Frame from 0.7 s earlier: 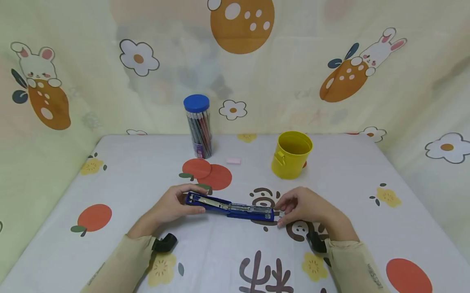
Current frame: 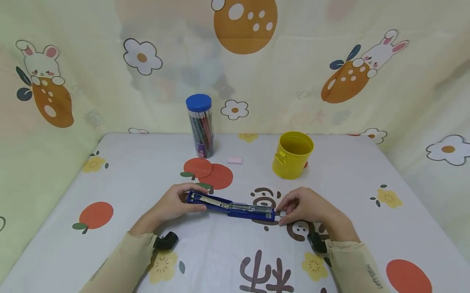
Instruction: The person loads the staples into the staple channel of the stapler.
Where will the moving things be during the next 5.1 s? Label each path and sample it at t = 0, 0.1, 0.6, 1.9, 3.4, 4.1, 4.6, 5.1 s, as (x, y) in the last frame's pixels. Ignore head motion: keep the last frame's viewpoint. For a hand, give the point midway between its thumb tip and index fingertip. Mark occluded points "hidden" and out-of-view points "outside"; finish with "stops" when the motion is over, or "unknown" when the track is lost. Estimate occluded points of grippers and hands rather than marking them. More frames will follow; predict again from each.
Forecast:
strip of silver staples: (280, 213) (281, 213) (281, 214) (281, 214) (276, 208) (267, 209) stops
right hand: (285, 214) (285, 215) (287, 214) (288, 214) (283, 208) (275, 209) stops

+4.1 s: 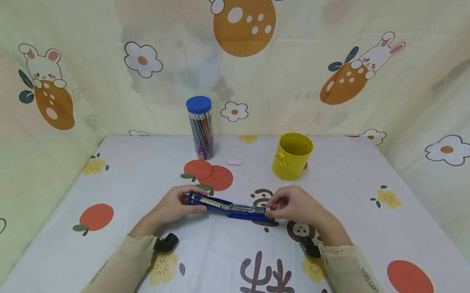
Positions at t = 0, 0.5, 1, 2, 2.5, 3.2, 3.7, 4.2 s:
blue stapler: (231, 209) (231, 209) (231, 210) (231, 209) (231, 209) (232, 209) (236, 206) (249, 206)
left hand: (215, 200) (215, 200) (215, 200) (215, 200) (215, 200) (217, 197) (232, 188) (259, 193)
right hand: (275, 210) (274, 210) (273, 211) (273, 213) (269, 205) (270, 205) (270, 204) (270, 200)

